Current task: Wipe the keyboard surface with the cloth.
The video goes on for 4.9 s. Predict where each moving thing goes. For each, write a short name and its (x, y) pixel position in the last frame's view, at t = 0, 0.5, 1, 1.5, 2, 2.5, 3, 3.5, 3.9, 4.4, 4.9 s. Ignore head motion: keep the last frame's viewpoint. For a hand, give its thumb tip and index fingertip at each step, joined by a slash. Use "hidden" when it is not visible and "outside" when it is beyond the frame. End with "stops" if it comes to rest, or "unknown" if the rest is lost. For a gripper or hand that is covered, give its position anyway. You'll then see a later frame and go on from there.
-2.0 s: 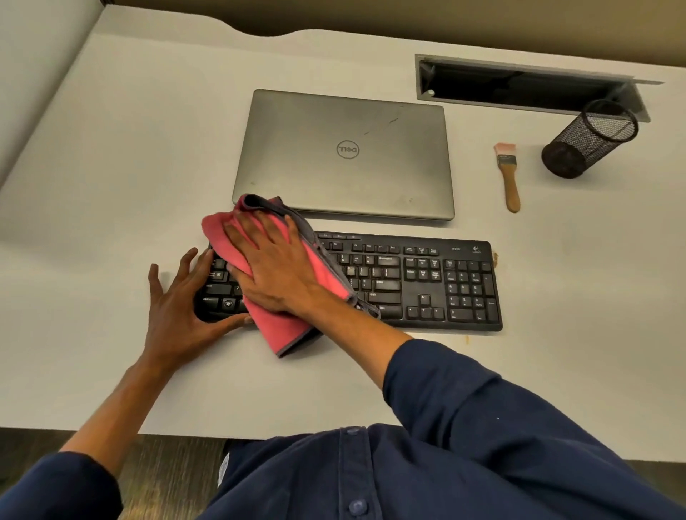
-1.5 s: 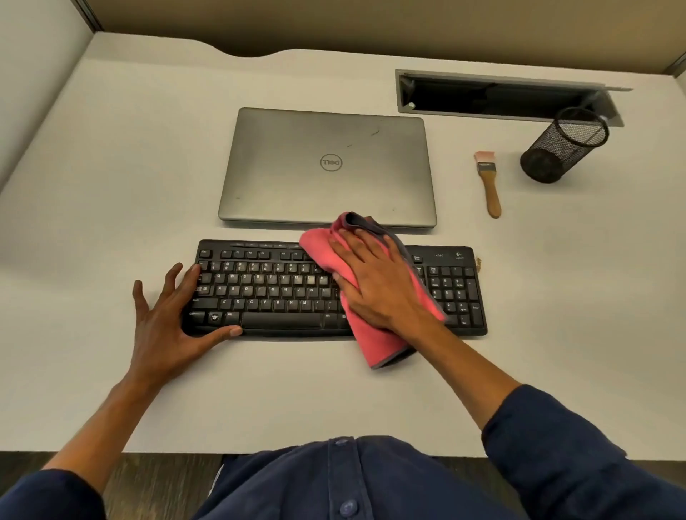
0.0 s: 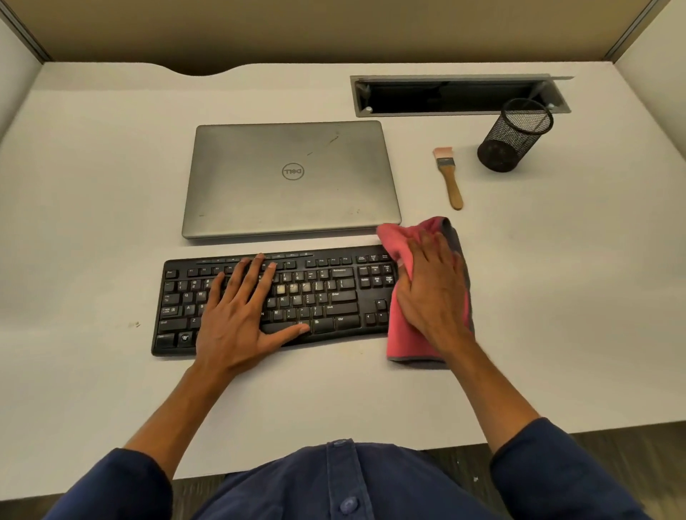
pink and gray cloth: (426, 292) (414, 306) (412, 284) (443, 333) (429, 329) (425, 298) (437, 292) (449, 332) (458, 366) (431, 287) (447, 293)
left hand: (304, 324)/(270, 266) (311, 335)/(270, 263) (323, 336)/(283, 258) (330, 335)/(299, 251) (346, 339)/(322, 250) stops
right hand: (400, 269)/(405, 231) (381, 288)/(365, 258) (389, 256)/(384, 225) (422, 318)/(400, 284) (404, 302)/(407, 262) (399, 271)/(399, 236) (412, 271)/(411, 237) (428, 311)/(417, 278) (438, 348)/(429, 308) (409, 255)/(411, 228) (434, 261)/(441, 236)

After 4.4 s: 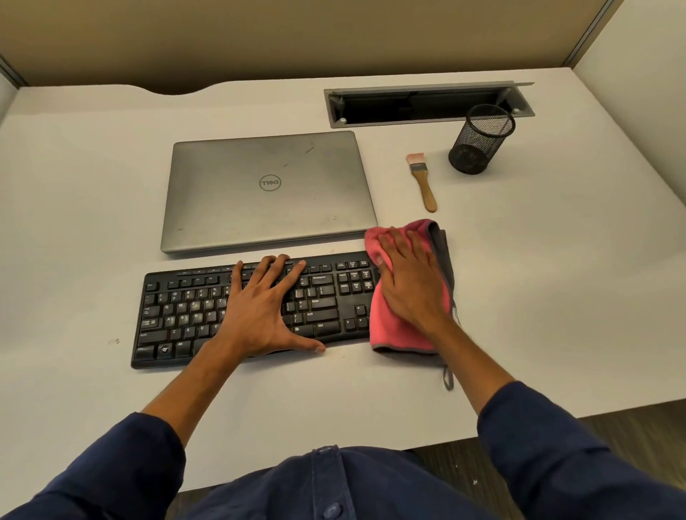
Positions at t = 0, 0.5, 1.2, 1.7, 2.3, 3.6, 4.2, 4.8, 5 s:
pink and gray cloth: (408, 287) (424, 293) (395, 300) (322, 304) (214, 317) (260, 360) (247, 319) (240, 317) (288, 310)
left hand: (324, 346)/(301, 257) (323, 347)/(302, 258) (197, 318)/(152, 285) (208, 347)/(152, 284) (168, 363)/(136, 296) stops
right hand: (385, 258)/(386, 232) (409, 262)/(415, 238) (368, 279)/(382, 239) (289, 281)/(291, 247) (170, 299)/(175, 260) (225, 368)/(212, 333) (201, 301)/(195, 267) (208, 299)/(211, 262) (262, 284)/(268, 251)

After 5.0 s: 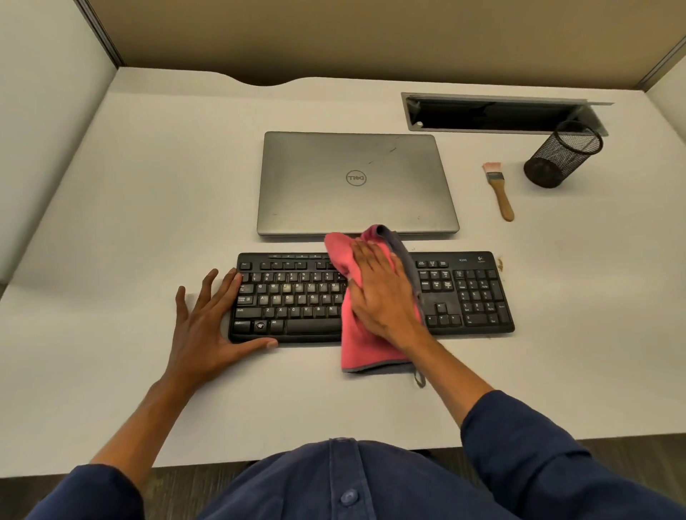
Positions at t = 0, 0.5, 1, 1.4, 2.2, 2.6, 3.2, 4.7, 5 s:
pink and gray cloth: (377, 300) (436, 301) (436, 298) (442, 298) (494, 309) (488, 347) (451, 301) (377, 306) (318, 299)
left hand: (274, 339)/(239, 272) (275, 339)/(240, 272) (276, 340)/(241, 272) (284, 341)/(242, 268) (293, 339)/(249, 270) (294, 339)/(249, 270) (294, 339)/(249, 269) (283, 338)/(242, 268) (281, 336)/(243, 266)
right hand: (357, 274)/(360, 243) (418, 264)/(428, 240) (456, 259)/(475, 253) (398, 274)/(425, 234) (493, 284)/(487, 255) (479, 315)/(455, 276) (437, 277)/(419, 238) (350, 283)/(360, 247) (281, 274)/(280, 245)

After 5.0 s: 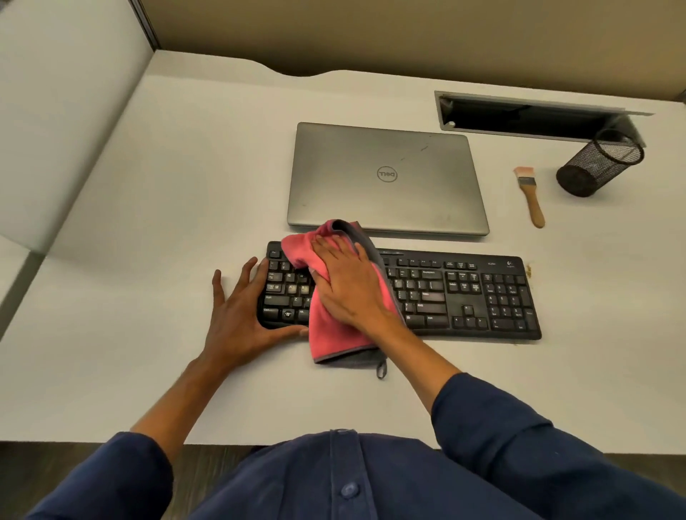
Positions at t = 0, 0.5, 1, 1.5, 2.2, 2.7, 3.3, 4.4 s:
pink and gray cloth: (345, 292) (312, 305) (329, 338) (417, 354) (481, 357) (512, 328) (515, 338) (524, 304)
left hand: (309, 326)/(274, 254) (301, 325)/(258, 258) (290, 311)/(265, 265) (305, 331)/(270, 261) (306, 332)/(273, 262) (312, 331)/(275, 261) (367, 336)/(337, 266) (366, 334)/(339, 266)
right hand: (310, 265)/(310, 236) (271, 287)/(254, 269) (285, 329)/(269, 318) (391, 338)/(378, 320) (472, 335)/(459, 317) (533, 294)/(534, 278) (491, 320)/(482, 287) (521, 274)/(533, 250)

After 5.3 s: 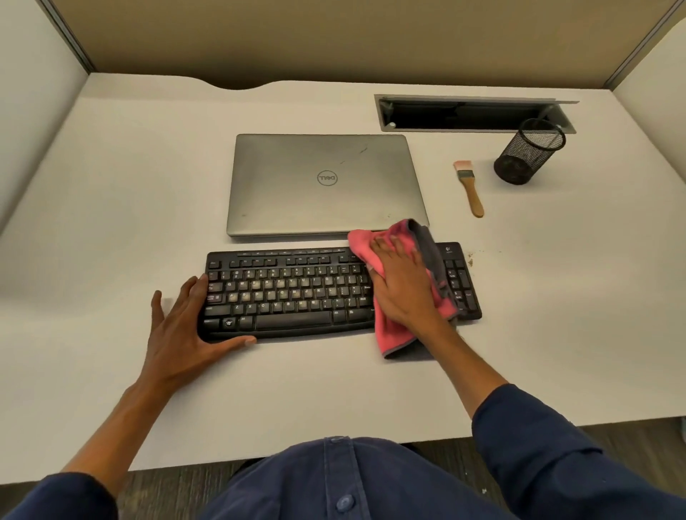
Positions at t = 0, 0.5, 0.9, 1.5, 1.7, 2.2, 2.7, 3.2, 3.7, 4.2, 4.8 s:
pink and gray cloth: (406, 286) (310, 283) (251, 284) (266, 327) (277, 328) (357, 312) (423, 304) (460, 301) (495, 288) (549, 316) (509, 284)
black keyboard: (338, 291) (338, 291) (338, 291) (338, 291) (338, 291) (338, 291) (338, 291) (338, 291) (338, 291) (338, 289) (330, 271)
left hand: (251, 337)/(212, 272) (245, 337)/(209, 275) (240, 329)/(213, 277) (234, 333)/(206, 276) (236, 332)/(204, 273) (241, 338)/(206, 272) (242, 338)/(205, 272) (244, 339)/(205, 272) (317, 336)/(292, 255) (358, 336)/(354, 243) (345, 325)/(342, 230)
right hand: (373, 261)/(377, 231) (267, 265)/(266, 238) (204, 279)/(198, 250) (224, 331)/(209, 297) (243, 331)/(225, 295) (330, 303)/(323, 269) (403, 293)/(400, 255) (446, 279)/(446, 249) (517, 263)/(498, 265) (534, 280)/(544, 264) (483, 265)/(490, 236)

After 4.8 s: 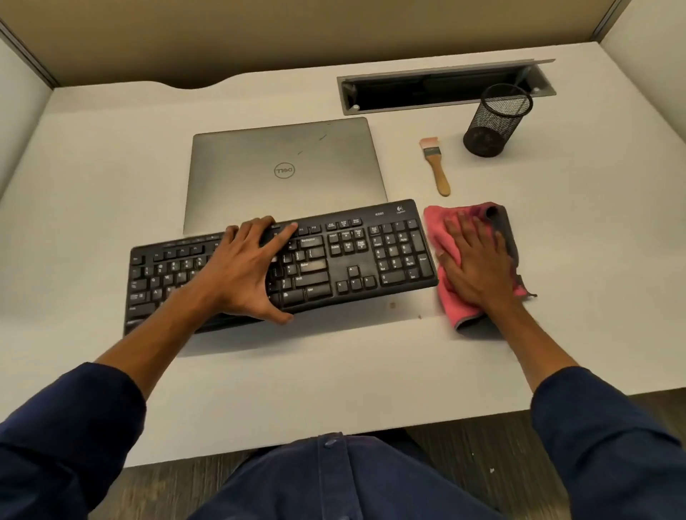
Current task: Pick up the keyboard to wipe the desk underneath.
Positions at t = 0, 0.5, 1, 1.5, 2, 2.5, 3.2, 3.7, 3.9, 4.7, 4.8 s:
pink and gray cloth: (474, 265) (417, 314) (297, 358) (174, 438) (336, 316) (291, 298) (174, 332) (96, 467) (93, 478) (299, 307) (323, 296)
black keyboard: (281, 266) (270, 254) (241, 263) (241, 263) (223, 221) (205, 198) (186, 213) (162, 243) (150, 245) (170, 258) (178, 262)
left hand: (293, 320)/(291, 224) (278, 317)/(271, 209) (250, 331)/(250, 213) (241, 333)/(248, 211) (223, 288)/(232, 166) (200, 259)/(214, 147) (179, 278)/(194, 162) (161, 310)/(173, 189) (153, 317)/(164, 186) (189, 328)/(197, 196) (194, 329)/(202, 200)
right hand: (444, 247)/(454, 215) (372, 279)/(375, 250) (261, 351)/(246, 319) (133, 467)/(101, 441) (328, 277)/(335, 253) (260, 281)/(257, 253) (143, 335)/(117, 308) (70, 505)/(22, 498) (67, 471)/(18, 455) (294, 280)/(305, 270) (322, 268)/(332, 251)

